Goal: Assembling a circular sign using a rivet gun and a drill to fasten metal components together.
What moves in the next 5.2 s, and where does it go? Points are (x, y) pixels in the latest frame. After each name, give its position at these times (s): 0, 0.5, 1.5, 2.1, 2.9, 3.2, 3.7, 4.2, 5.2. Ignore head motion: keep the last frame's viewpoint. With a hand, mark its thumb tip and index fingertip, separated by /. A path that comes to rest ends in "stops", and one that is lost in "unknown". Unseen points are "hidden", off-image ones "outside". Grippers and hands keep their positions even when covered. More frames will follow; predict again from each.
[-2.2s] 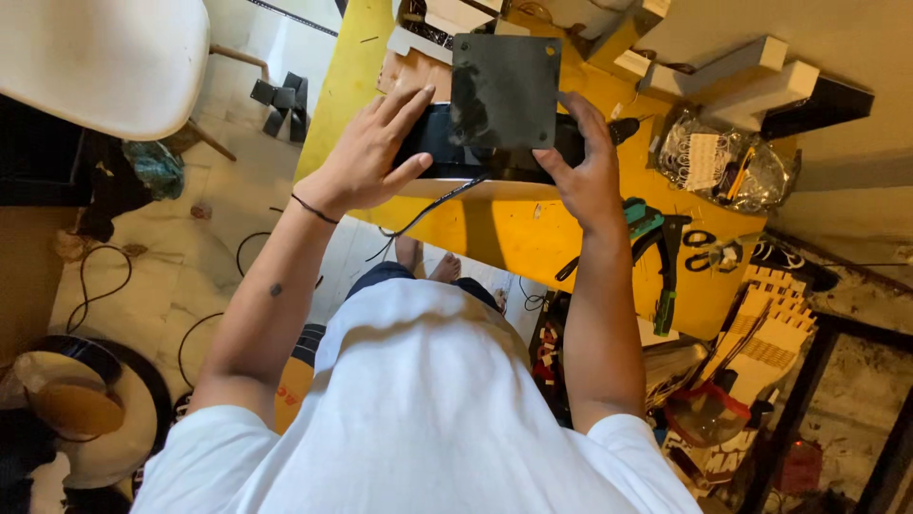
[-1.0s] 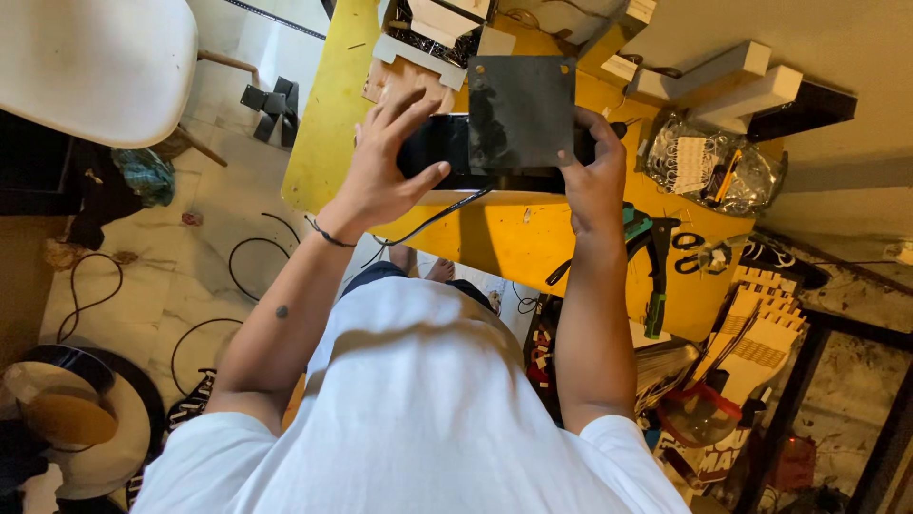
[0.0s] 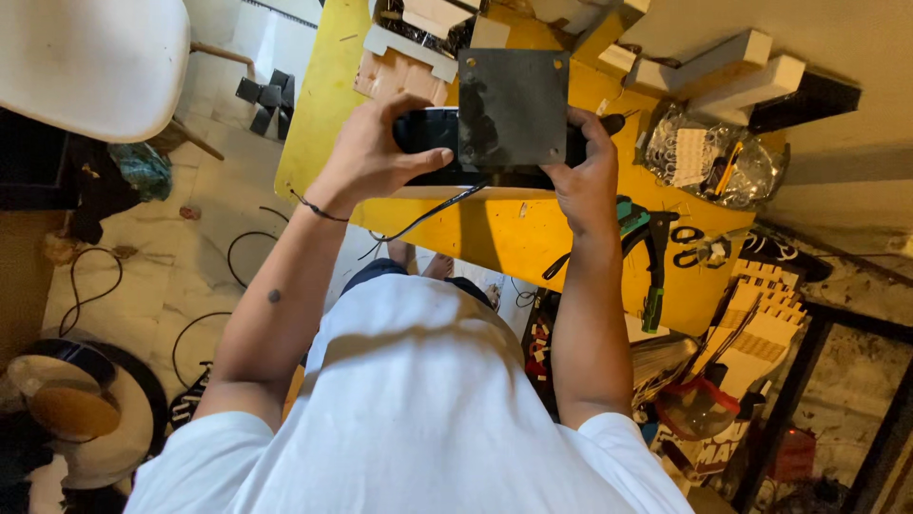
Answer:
black round sign with mounting bracket: (488, 138) (492, 141) (467, 139) (475, 139) (490, 143) (489, 149) (487, 148) (495, 151) (487, 148)
left hand: (449, 155)/(433, 117) (450, 150)/(440, 108) (432, 153)/(418, 108) (437, 150)/(427, 105) (457, 149)/(451, 99) (451, 165)/(467, 133) (452, 170)/(474, 136) (464, 200)/(490, 146) (456, 192)/(491, 159)
right hand: (536, 147)/(555, 112) (540, 145)/(558, 119) (518, 146)/(537, 113) (529, 144)/(551, 117) (519, 174)/(536, 130) (504, 167)/(516, 141) (509, 169)/(526, 123) (523, 179)/(539, 131) (527, 174)/(554, 117)

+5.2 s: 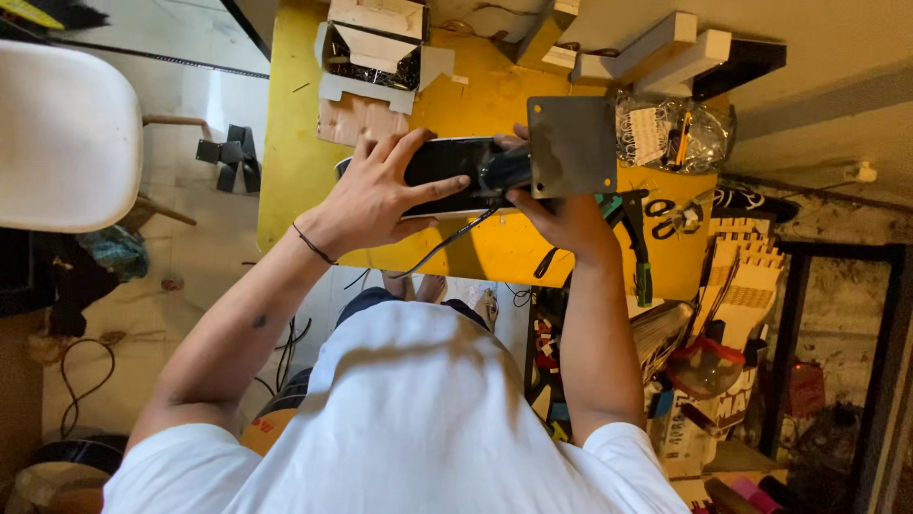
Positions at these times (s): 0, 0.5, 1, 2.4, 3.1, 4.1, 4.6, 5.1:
black round sign with mounting bracket: (459, 171) (441, 159) (464, 160) (501, 167) (496, 166) (489, 168) stops
teal and black cordless drill: (562, 131) (562, 131) hidden (642, 260) (632, 248) (628, 242) stops
left hand: (438, 218)/(466, 181) (412, 213)/(443, 174) (428, 213)/(471, 172) (473, 210)/(520, 180) (469, 213)/(518, 179) (461, 212)/(509, 181) stops
right hand: (502, 188)/(517, 132) (603, 188)/(620, 162) (533, 168)/(546, 142) (613, 287)/(618, 270) (610, 280)/(608, 256) (598, 269)/(600, 256) (597, 269)/(594, 251) (591, 272)/(592, 257)

